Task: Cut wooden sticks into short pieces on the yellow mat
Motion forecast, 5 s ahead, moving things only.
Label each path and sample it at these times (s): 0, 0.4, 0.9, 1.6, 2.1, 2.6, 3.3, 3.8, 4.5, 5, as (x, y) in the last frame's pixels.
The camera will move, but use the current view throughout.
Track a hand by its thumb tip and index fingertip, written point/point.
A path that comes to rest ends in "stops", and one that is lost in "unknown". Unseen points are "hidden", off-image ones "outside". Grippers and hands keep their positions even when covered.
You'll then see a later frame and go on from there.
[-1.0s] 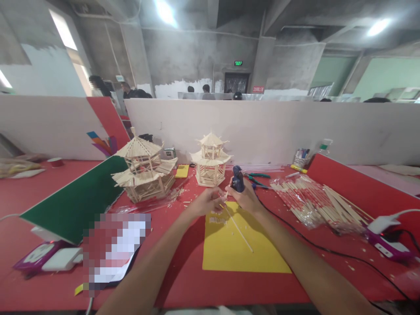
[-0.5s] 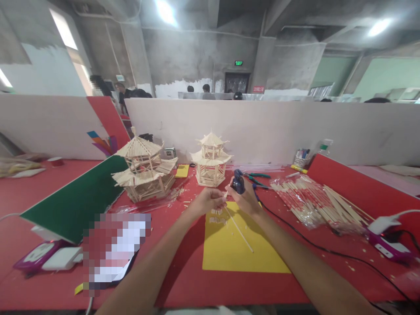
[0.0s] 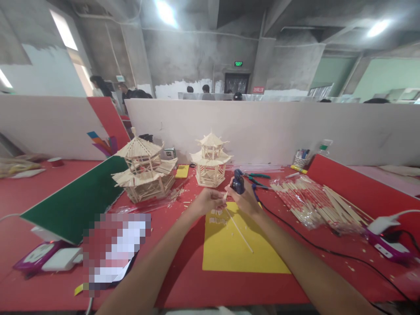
blue-handled cutters: (238, 183) (239, 183) (236, 183) (231, 196) (228, 197) (228, 199) (228, 197) (232, 193) (226, 198) (223, 199)
short wooden stick: (228, 190) (228, 189) (227, 188) (214, 187) (217, 191) (217, 191) (217, 190) (221, 186) (216, 192) (212, 192)
left hand: (229, 201)/(225, 205) (228, 200)/(225, 204) (228, 202)/(224, 204) (218, 196)/(213, 198) (219, 201)/(215, 203) (218, 201)/(214, 203) (217, 202)/(213, 204) (212, 206)/(206, 214) (217, 199)/(223, 189) (213, 198)/(220, 190)
right hand: (229, 187)/(231, 187) (229, 187)/(231, 186) (228, 186)/(231, 186) (224, 201)/(232, 200) (221, 204)/(223, 202) (221, 203)/(222, 201) (221, 202)/(227, 204) (224, 196)/(234, 201) (220, 204)/(223, 202) (217, 203)/(222, 202)

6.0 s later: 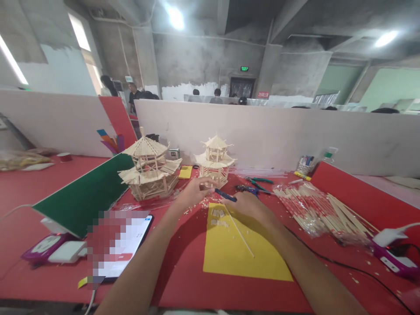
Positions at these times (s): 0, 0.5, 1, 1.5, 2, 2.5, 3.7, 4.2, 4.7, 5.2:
blue-handled cutters: (230, 198) (245, 192) (254, 202) (260, 214) stops
left hand: (214, 192)/(218, 188) (210, 207)/(214, 208) (208, 202)/(215, 203) (207, 207)/(213, 208) (208, 210)/(214, 212) stops
right hand: (223, 200)/(233, 207) (243, 197)/(250, 192) (243, 194)/(247, 187) (248, 204)/(251, 195) stops

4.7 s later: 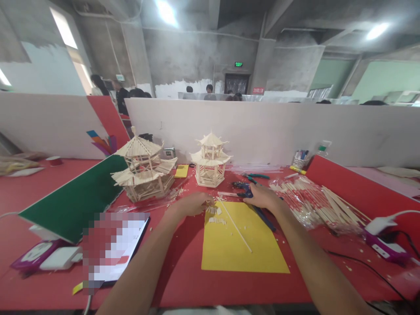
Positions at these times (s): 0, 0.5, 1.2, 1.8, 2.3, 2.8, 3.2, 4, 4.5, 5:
short wooden stick: hidden hidden hidden (219, 194) (221, 195) (224, 190) (222, 192) (220, 192) (218, 194) (225, 188)
left hand: (205, 207)/(215, 209) (208, 207)/(215, 208) (207, 196)/(210, 200) (221, 196)/(218, 200) (219, 199)/(219, 201) (211, 213)/(211, 209) (214, 202)/(216, 199) (219, 192)/(220, 195) (219, 196)/(217, 200) (216, 193)/(215, 196)
right hand: (245, 200)/(249, 190) (244, 200)/(251, 189) (244, 200)/(249, 190) (222, 192)/(221, 192) (222, 193)/(220, 188) (222, 192)/(219, 186) (220, 194)/(220, 189) (219, 197)/(221, 189) (217, 202)/(218, 190) (224, 191)/(226, 184)

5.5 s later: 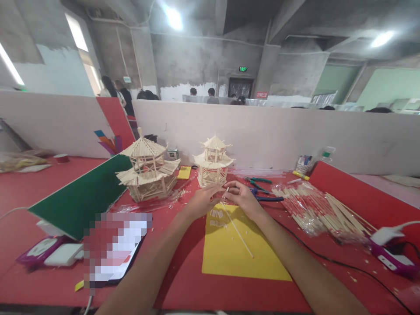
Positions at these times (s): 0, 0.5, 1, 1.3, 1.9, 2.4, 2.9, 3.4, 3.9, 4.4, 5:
blue-handled cutters: hidden hidden hidden hidden hidden hidden hidden (253, 210) (252, 203) (230, 193) (226, 194)
short wooden stick: (226, 192) (226, 192) (224, 193) (223, 194) (223, 197) (223, 197) (222, 197) (216, 193) (215, 190) (214, 187) (213, 191)
left hand: (222, 199)/(227, 193) (222, 200)/(225, 194) (226, 199)/(223, 195) (226, 199)/(222, 199) (225, 201)/(221, 203) (224, 204)/(221, 203) (224, 205)/(221, 204) (219, 200)/(214, 200) (218, 198)/(214, 197) stops
right hand: (225, 195)/(226, 188) (224, 196)/(226, 189) (224, 195)/(226, 190) (223, 197)/(223, 193) (223, 199)/(222, 194) (223, 199)/(221, 194) (223, 199)/(221, 194) (245, 195)/(248, 185) (258, 209)/(256, 197) (237, 197)/(233, 197) (233, 197)/(230, 200)

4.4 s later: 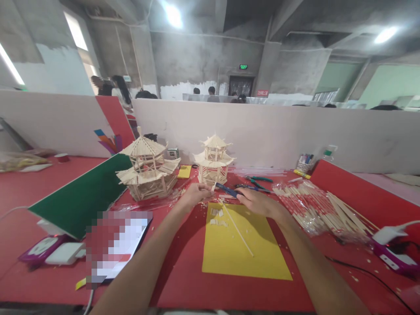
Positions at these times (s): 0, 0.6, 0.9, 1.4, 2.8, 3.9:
blue-handled cutters: (231, 192) (227, 193) (227, 194) (226, 195) (222, 194) (236, 189)
left hand: (217, 194)/(213, 193) (217, 197)/(213, 196) (217, 197)/(212, 196) (216, 198)/(213, 197) (214, 194)/(220, 187) (209, 204)/(210, 205)
right hand: (238, 196)/(234, 196) (234, 196)/(230, 199) (233, 197)/(231, 201) (232, 198)/(231, 203) (227, 197)/(234, 203) (236, 193)/(246, 199)

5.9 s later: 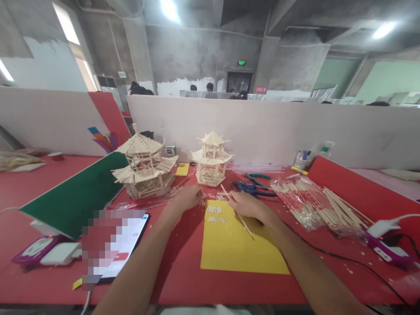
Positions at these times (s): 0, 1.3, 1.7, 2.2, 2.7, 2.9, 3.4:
blue-handled cutters: hidden (258, 220) hidden hidden hidden hidden (251, 209)
long wooden stick: (237, 211) (235, 177) (232, 176) (235, 176) (235, 176) (235, 176) (226, 170)
left hand: (201, 199)/(202, 199) (221, 196)/(220, 197) (221, 198)/(219, 199) (224, 199)/(218, 199) (224, 198)/(220, 200) (225, 198)/(219, 200) (221, 193)/(215, 194)
right hand: (231, 200)/(231, 204) (223, 193)/(225, 190) (221, 195)/(222, 191) (220, 193)/(221, 192) (221, 194)/(222, 188) (220, 193)/(221, 187) (243, 201)/(249, 189)

